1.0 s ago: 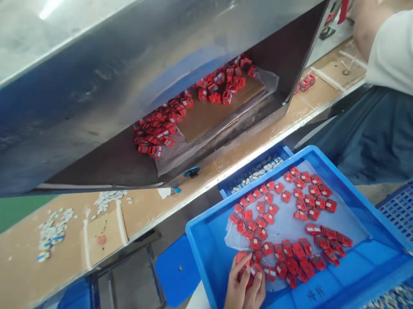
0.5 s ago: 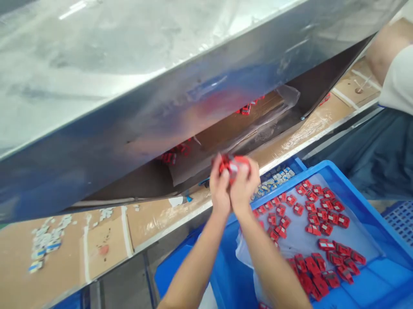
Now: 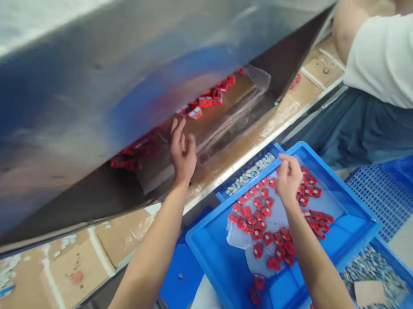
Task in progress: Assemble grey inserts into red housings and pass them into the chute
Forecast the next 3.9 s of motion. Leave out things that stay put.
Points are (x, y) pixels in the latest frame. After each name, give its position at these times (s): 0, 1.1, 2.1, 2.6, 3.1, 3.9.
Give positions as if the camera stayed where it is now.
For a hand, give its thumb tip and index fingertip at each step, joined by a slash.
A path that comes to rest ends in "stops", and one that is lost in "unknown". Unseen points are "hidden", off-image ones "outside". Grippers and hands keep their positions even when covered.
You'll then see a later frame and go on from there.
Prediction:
handful of red housings: (287, 245) (280, 255) (265, 264) (262, 186) (245, 77) hidden
handful of red housings: hidden hidden hidden hidden (261, 226) (265, 244)
left hand: (200, 147)/(197, 137) (264, 263)/(258, 247) (254, 257)/(255, 245) (243, 170)/(245, 161) (232, 95)/(232, 88) (254, 238)/(250, 225)
right hand: (286, 161)/(279, 155) (290, 229)/(288, 226) (273, 264)/(270, 249) (270, 180)/(273, 162) (273, 108)/(263, 114) (275, 232)/(270, 227)

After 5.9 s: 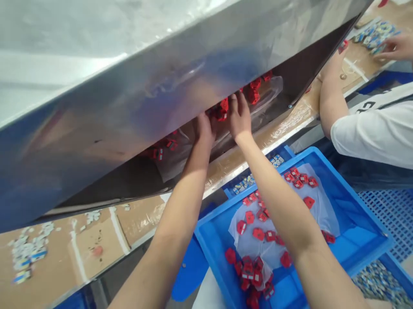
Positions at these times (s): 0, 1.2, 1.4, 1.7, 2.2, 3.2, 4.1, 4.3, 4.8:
handful of red housings: hidden (294, 233) (288, 228) (288, 228) (288, 228) (292, 216) (275, 215) (278, 217) (275, 226)
thin white liner sheet: (277, 223) (277, 223) (277, 223) (274, 232) (287, 221) (292, 220) stops
left hand: (204, 99)/(211, 98) (249, 228)/(245, 215) (239, 233)/(232, 221) (242, 243)/(236, 232) (246, 225)/(242, 225) (278, 256)/(287, 245) (266, 231)/(267, 212) (267, 227)/(268, 210) (268, 233)/(270, 214)

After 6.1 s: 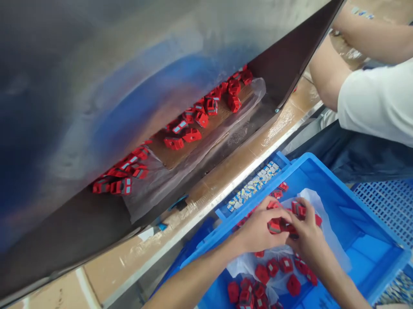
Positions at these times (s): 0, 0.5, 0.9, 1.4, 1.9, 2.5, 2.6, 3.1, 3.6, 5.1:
handful of red housings: (284, 219) (236, 104) hidden hidden hidden hidden hidden hidden hidden hidden
handful of red housings: hidden (274, 268) (274, 268) (275, 270) (282, 277) (206, 123) (205, 128) hidden hidden hidden
handful of red housings: (248, 294) (248, 294) (248, 294) (248, 294) (248, 294) (248, 294) (248, 294) (248, 294) (262, 301) (255, 274)
left hand: (282, 233)/(291, 221) (229, 107)/(232, 87) (261, 229)/(272, 222) (267, 282)/(271, 248) (273, 284)/(279, 262) (204, 141)/(201, 122) (204, 137)/(194, 117) (251, 255)/(253, 247) (265, 308)/(259, 287) (257, 281)/(250, 262)
right hand: (288, 231)/(280, 212) (245, 77)/(255, 81) (293, 193)/(288, 188) (280, 280)/(275, 254) (283, 282)/(276, 260) (216, 131)/(212, 120) (215, 132)/(211, 121) (287, 280)/(284, 279) outside/(271, 297) (265, 293)/(270, 271)

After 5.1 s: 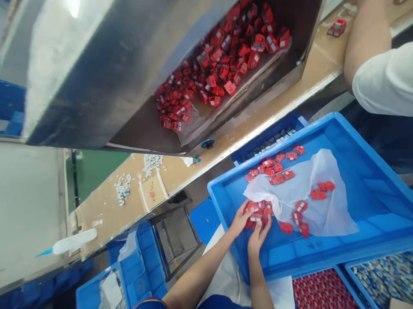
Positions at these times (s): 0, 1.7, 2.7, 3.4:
handful of red housings: (298, 220) (298, 220) (288, 220) (295, 197)
right hand: (261, 222)/(270, 214) (241, 130)/(236, 125) (279, 225)/(286, 211) (283, 193)/(292, 188)

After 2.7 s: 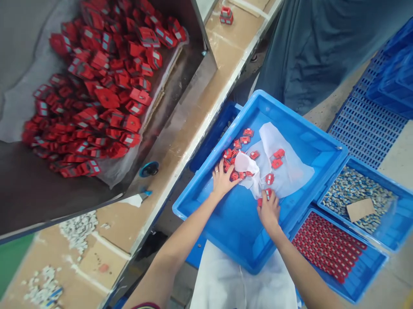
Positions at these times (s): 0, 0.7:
handful of red housings: (266, 197) (257, 177)
right hand: (261, 206)/(262, 190) (246, 179)/(253, 171)

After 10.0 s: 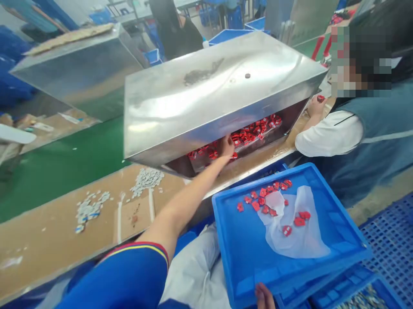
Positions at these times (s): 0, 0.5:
right hand: (251, 280)/(251, 273) (227, 198)/(240, 178)

